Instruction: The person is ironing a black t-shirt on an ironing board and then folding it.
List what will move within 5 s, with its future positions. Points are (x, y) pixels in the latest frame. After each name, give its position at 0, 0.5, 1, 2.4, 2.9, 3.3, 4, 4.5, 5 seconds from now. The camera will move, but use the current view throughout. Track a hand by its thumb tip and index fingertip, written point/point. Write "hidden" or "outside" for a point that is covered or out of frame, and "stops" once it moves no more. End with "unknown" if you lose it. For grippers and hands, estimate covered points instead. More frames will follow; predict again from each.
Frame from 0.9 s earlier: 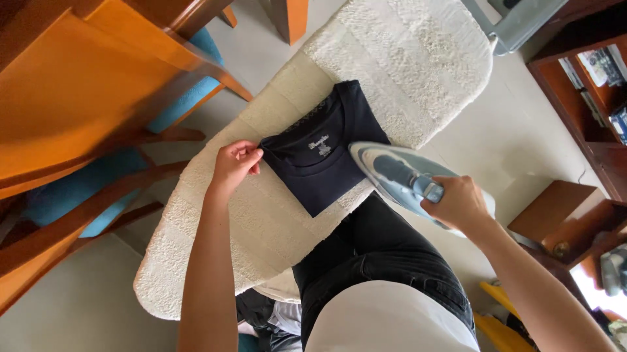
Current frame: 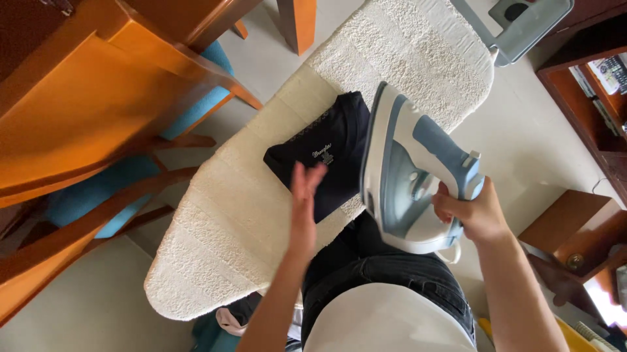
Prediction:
blue and white steam iron: (416, 171) (420, 183) (377, 196) (408, 190) (481, 154) (495, 13) (446, 53) (400, 92) (397, 88)
folded black printed t-shirt: (325, 154) (325, 154) (325, 154) (324, 157) (334, 159) (330, 168) (312, 170) (321, 184) (326, 174)
left hand: (306, 193)/(297, 164) (298, 204)/(296, 179) (276, 194)/(265, 185) (263, 158)/(261, 157) (297, 171)/(275, 173) (313, 187)/(300, 176) (355, 206)/(345, 189) (316, 216)/(295, 222) (318, 200)/(310, 194)
right hand: (436, 199)/(443, 196) (442, 216)/(453, 207) (401, 202)/(409, 204) (418, 198)/(421, 185) (478, 163)/(485, 165) (488, 65)/(493, 63) (468, 88)/(475, 70) (424, 107)/(425, 95) (411, 106)/(414, 104)

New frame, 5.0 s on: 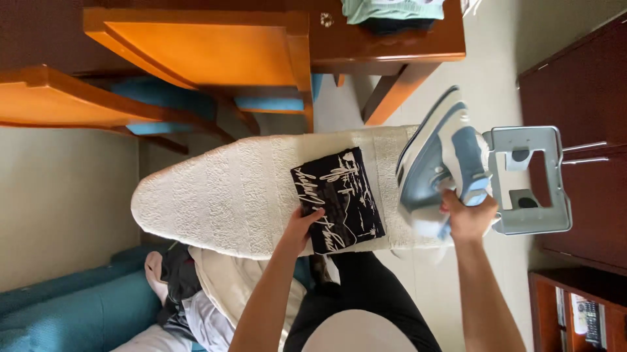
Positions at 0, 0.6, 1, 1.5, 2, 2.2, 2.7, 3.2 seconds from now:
blue and white steam iron: (446, 168) (463, 204) (486, 159) hidden hidden hidden hidden hidden
folded black printed t-shirt: (339, 200) (330, 226) (525, 308) (591, 296) (556, 285) (549, 278) (582, 211) (570, 229)
left hand: (321, 211)/(317, 203) (319, 262)/(310, 233) (472, 328)/(502, 325) (570, 283)/(587, 241) (531, 249)/(519, 234) (518, 242)/(509, 232) (528, 211)/(516, 203) (530, 236)/(527, 221)
right hand: (446, 190)/(448, 190) (440, 224)/(438, 221) unknown

